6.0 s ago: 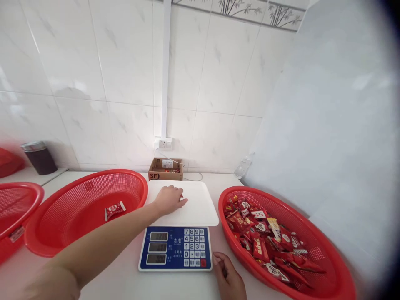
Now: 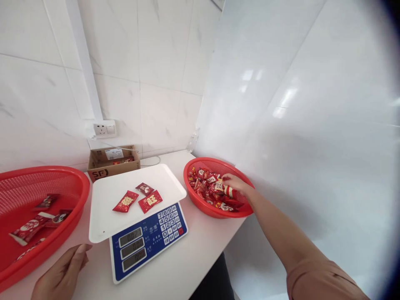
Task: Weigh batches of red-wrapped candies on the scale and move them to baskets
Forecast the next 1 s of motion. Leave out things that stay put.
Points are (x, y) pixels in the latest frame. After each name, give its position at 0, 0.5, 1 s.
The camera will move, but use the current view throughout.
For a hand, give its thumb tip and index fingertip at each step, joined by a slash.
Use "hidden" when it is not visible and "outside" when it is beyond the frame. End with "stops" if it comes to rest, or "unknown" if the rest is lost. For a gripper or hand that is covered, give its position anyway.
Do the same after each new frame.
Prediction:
right hand: (223, 184)/(220, 179) (219, 177)/(220, 178) (214, 180)/(215, 174)

